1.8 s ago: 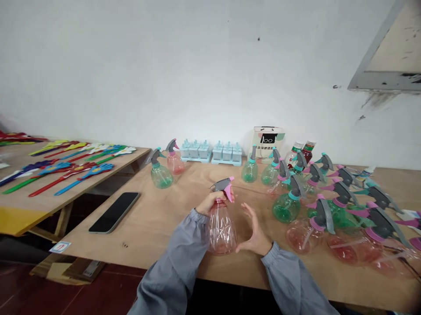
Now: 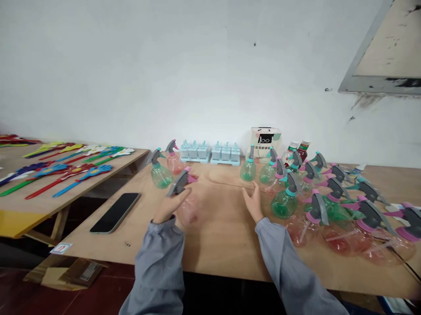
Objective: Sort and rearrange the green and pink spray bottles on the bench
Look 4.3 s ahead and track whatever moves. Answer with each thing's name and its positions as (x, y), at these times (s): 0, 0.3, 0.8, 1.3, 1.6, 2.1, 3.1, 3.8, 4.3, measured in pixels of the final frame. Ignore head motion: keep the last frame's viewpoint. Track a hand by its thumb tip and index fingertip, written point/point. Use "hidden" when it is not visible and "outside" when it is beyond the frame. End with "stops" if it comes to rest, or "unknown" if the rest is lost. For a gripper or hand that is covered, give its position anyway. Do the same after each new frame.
pink spray bottle: (186, 201) (141, 202) (145, 192) (146, 183) stops
green spray bottle: (248, 168) (249, 168) (249, 166) (246, 171) (243, 182) (240, 197) (233, 228) (229, 231) (229, 234)
pink spray bottle: (305, 226) (305, 226) (305, 226) (305, 226) (305, 226) (305, 226) (302, 225) (258, 203) (259, 204)
left hand: (191, 188)/(188, 180) (140, 185)/(138, 179) (147, 180)/(145, 178) (152, 173)/(149, 172) (155, 171)/(151, 170) (194, 182)/(181, 166) (239, 203)/(244, 194) (232, 207)/(236, 204) (232, 208)/(238, 206)
right hand: (244, 188)/(252, 181) (244, 175)/(257, 170) (242, 171)/(258, 169) (240, 178)/(254, 173) (236, 190)/(252, 182) (231, 210)/(248, 198) (289, 229)/(305, 215) (253, 212)/(258, 198) (254, 212)/(259, 198)

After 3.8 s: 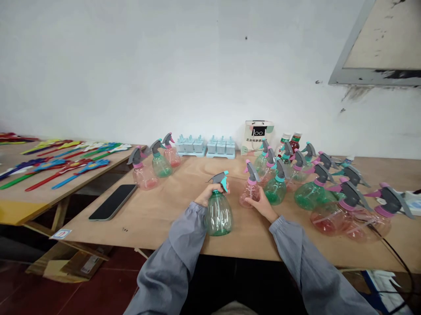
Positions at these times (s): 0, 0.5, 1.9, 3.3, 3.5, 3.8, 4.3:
green spray bottle: (218, 210) (218, 213) (184, 200) (126, 189) stops
pink spray bottle: (250, 190) (251, 191) (252, 192) (251, 191) (251, 191) (246, 194) (238, 195)
left hand: (224, 192)/(227, 190) (224, 194)/(230, 192) (192, 191)/(197, 179) (139, 176)/(134, 173) (115, 173)/(74, 166) (218, 189)/(202, 163) (238, 176)/(239, 169)
right hand: (245, 198)/(250, 186) (245, 198)/(251, 186) (246, 198)/(252, 187) (246, 198)/(251, 188) (245, 199)/(251, 187) (238, 203)/(248, 192) (234, 212)/(249, 191)

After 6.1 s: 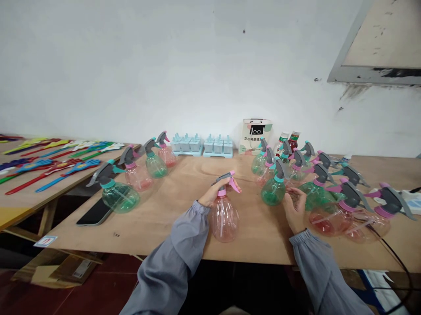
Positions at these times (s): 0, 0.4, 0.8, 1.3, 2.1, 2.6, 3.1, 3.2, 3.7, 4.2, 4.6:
pink spray bottle: (224, 214) (225, 214) (218, 200) (185, 177) (184, 155) (185, 152) stops
green spray bottle: (274, 187) (274, 187) (274, 187) (274, 187) (259, 192) (246, 194) (231, 195) (227, 195) (224, 201) (222, 207) (223, 207)
pink spray bottle: (266, 169) (266, 169) (266, 169) (266, 169) (266, 169) (266, 169) (266, 169) (266, 169) (261, 175) (251, 183) (249, 185)
left hand: (232, 177)/(233, 187) (231, 175)/(234, 186) (220, 167)/(224, 174) (194, 160)/(192, 159) (188, 161)/(179, 154) (190, 152)/(183, 147) (241, 185)/(235, 171) (236, 183)/(232, 172) (226, 180)/(229, 176) (223, 190)/(226, 186) (222, 189)/(227, 184)
right hand: (286, 193)/(291, 190) (286, 193)/(291, 190) (286, 194)/(291, 190) (273, 194)/(287, 185) (255, 202)/(268, 188) (242, 206)/(256, 190) (230, 208)/(241, 190) (248, 192)/(256, 180) (255, 179)/(264, 170) (245, 189)/(253, 177) (243, 191)/(251, 179)

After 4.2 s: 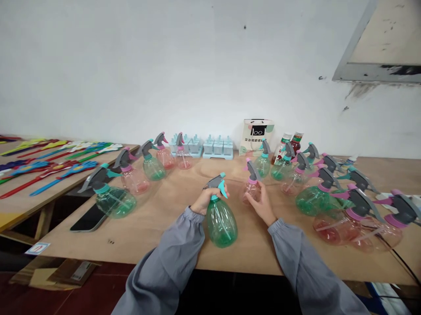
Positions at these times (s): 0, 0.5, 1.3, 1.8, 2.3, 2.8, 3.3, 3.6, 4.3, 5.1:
green spray bottle: (221, 216) (222, 216) (223, 215) (223, 206) (173, 181) (173, 168) stops
pink spray bottle: (252, 188) (249, 190) (250, 190) (249, 190) (249, 190) (248, 190) (248, 190) (247, 190) (223, 196) (218, 204)
green spray bottle: (262, 162) (262, 162) (262, 162) (262, 162) (262, 162) (262, 162) (262, 162) (262, 162) (263, 163) (265, 198)
left hand: (222, 196)/(225, 192) (221, 195)/(227, 189) (221, 193)/(225, 187) (220, 187)/(222, 178) (175, 163)/(172, 159) (174, 153)/(167, 150) (176, 151)/(156, 144) (212, 171)/(201, 157) (230, 185)/(233, 174) (216, 182)/(223, 174)
right hand: (246, 194)/(254, 181) (244, 195)/(252, 182) (244, 195)/(252, 183) (243, 196)/(251, 183) (243, 197)/(251, 183) (242, 197)/(250, 184) (242, 197)/(250, 184) (241, 198)/(249, 184) (263, 164)/(271, 158) (261, 204)/(270, 191)

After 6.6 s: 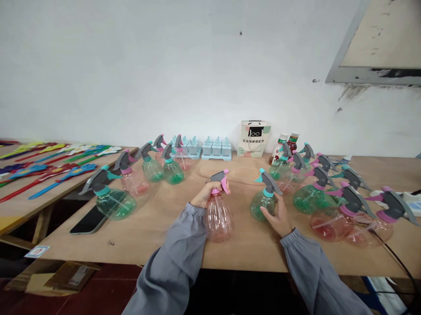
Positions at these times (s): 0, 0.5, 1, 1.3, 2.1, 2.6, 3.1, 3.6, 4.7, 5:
pink spray bottle: (218, 213) (220, 211) (171, 193) (154, 187) stops
green spray bottle: (264, 199) (264, 200) (264, 200) (264, 200) (263, 200) (243, 206) (221, 210) (215, 198) (218, 207) (219, 207)
pink spray bottle: (334, 220) (334, 220) (334, 220) (334, 220) (334, 220) (334, 220) (335, 219) (255, 192) stops
left hand: (222, 190)/(227, 187) (223, 188)/(227, 187) (183, 172)/(178, 169) (158, 168)/(153, 167) (153, 175)/(130, 168) (249, 197)/(237, 176) (230, 194)/(230, 183) (218, 181)/(222, 176) (222, 185)/(227, 181) (222, 186)/(226, 184)
right hand: (261, 206)/(269, 193) (261, 206)/(269, 192) (261, 206)/(269, 192) (261, 206)/(269, 192) (260, 205)/(269, 190) (256, 218)/(261, 197) (324, 218)/(346, 209) (249, 194)/(256, 180) (252, 197)/(260, 183) (251, 197)/(261, 182)

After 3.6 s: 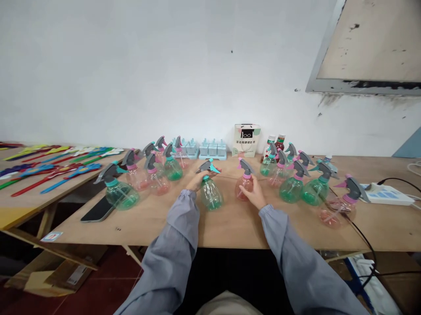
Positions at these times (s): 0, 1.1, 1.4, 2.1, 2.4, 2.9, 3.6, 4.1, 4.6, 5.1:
green spray bottle: (210, 189) (213, 195) (213, 196) (196, 195) (145, 193) (139, 195) stops
pink spray bottle: (245, 185) (247, 187) (247, 187) (247, 187) (247, 187) (247, 187) (240, 189) (230, 195) (219, 199) (216, 201)
green spray bottle with pink collar: (293, 186) (293, 186) (293, 186) (293, 186) (293, 186) (293, 186) (293, 186) (293, 186) (281, 187) (246, 190)
left hand: (212, 173)/(216, 170) (215, 176)/(220, 173) (216, 177)/(219, 176) (201, 176)/(202, 173) (150, 170)/(146, 174) (143, 176)/(138, 175) (193, 185)/(182, 173) (233, 181)/(228, 171) (221, 180)/(223, 174) (215, 183)/(218, 180)
right hand: (239, 186)/(246, 175) (242, 189)/(250, 177) (242, 189)/(250, 176) (242, 189)/(250, 177) (242, 189)/(250, 177) (242, 189)/(250, 177) (238, 193)/(243, 179) (273, 185)/(285, 177) (277, 183)/(287, 180) (244, 188)/(250, 181)

